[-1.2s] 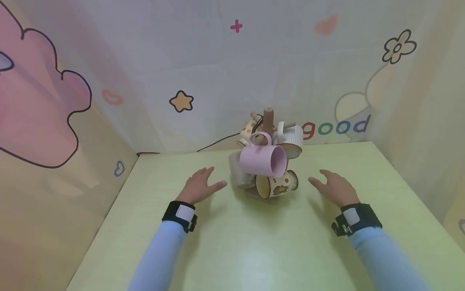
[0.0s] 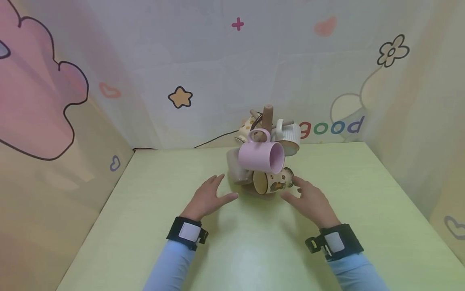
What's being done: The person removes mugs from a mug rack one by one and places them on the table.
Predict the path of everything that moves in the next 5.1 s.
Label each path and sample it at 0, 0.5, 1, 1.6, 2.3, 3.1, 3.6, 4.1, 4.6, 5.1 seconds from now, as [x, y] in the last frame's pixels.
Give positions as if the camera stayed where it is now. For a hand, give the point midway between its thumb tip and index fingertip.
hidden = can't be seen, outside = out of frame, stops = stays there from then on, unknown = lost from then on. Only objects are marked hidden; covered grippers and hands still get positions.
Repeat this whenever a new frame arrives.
pink mug: [261, 157] [261, 157] [261, 157] [261, 157] [262, 157] [265, 157] [266, 160] [268, 171] [265, 185] [261, 200]
right hand: [285, 181] [274, 181] [270, 173] [268, 164] [270, 159] [273, 157] [275, 158] [276, 166] [270, 179] [263, 192]

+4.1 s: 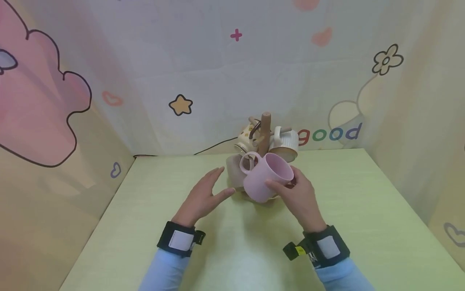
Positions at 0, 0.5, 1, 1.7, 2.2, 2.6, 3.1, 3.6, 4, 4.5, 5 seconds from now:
pink mug: [267, 176] [264, 191] [260, 205] [256, 219] [257, 222] [253, 222] [231, 213] [204, 206] [175, 203] [148, 202] [142, 206]
left hand: [232, 177] [239, 184] [246, 198] [246, 225] [243, 227] [238, 224] [220, 216] [197, 213] [173, 211] [148, 213] [143, 215]
right hand: [274, 172] [269, 184] [262, 197] [257, 214] [259, 217] [256, 214] [271, 208] [295, 210] [305, 214] stops

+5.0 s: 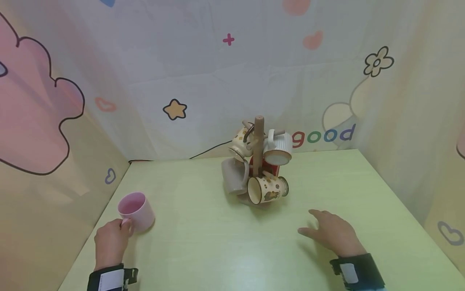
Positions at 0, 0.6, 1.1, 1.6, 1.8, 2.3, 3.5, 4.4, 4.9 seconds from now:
left hand: [138, 220] [134, 224] [133, 224] [133, 225] [133, 226] [135, 235] [183, 214] [209, 194] [217, 187]
right hand: [303, 217] [303, 217] [304, 217] [303, 217] [302, 217] [301, 218] [300, 214] [295, 203] [289, 196]

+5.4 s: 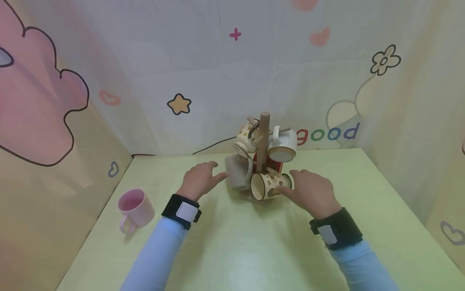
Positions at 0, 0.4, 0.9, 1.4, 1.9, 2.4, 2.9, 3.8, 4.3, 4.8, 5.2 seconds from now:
wooden mug rack: [263, 149] [263, 149] [263, 149] [263, 149] [263, 131] [264, 131] [264, 133] [265, 141] [265, 140] [264, 137] [263, 135]
left hand: [226, 169] [233, 152] [241, 134] [251, 122] [256, 125] [256, 126] [253, 127] [250, 130] [250, 131] stops
right hand: [285, 181] [278, 174] [263, 157] [257, 149] [258, 151] [258, 150] [262, 151] [278, 139] [278, 135] [277, 130] [278, 127]

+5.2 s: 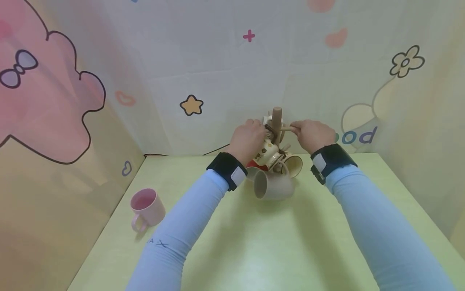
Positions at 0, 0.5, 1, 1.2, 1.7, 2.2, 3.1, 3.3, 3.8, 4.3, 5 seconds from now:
left hand: [260, 137] [260, 137] [261, 139] [262, 141] [264, 140] [267, 142] [268, 144] [269, 145] [265, 141] [251, 140] [232, 170]
right hand: [291, 130] [290, 128] [289, 128] [289, 128] [289, 126] [288, 124] [288, 124] [288, 124] [295, 125] [304, 140] [292, 163]

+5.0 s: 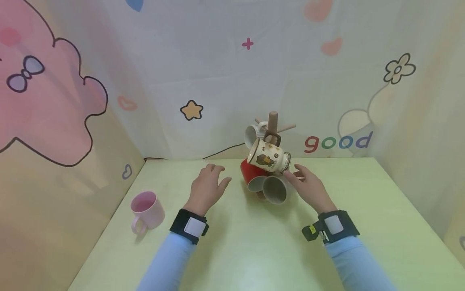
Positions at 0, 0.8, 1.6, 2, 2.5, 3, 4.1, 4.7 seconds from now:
left hand: [231, 172] [235, 191] [235, 194] [236, 191] [243, 138] [261, 120] [256, 125] [252, 129]
right hand: [290, 166] [283, 164] [279, 152] [276, 151] [276, 143] [269, 144] [277, 144] [281, 141]

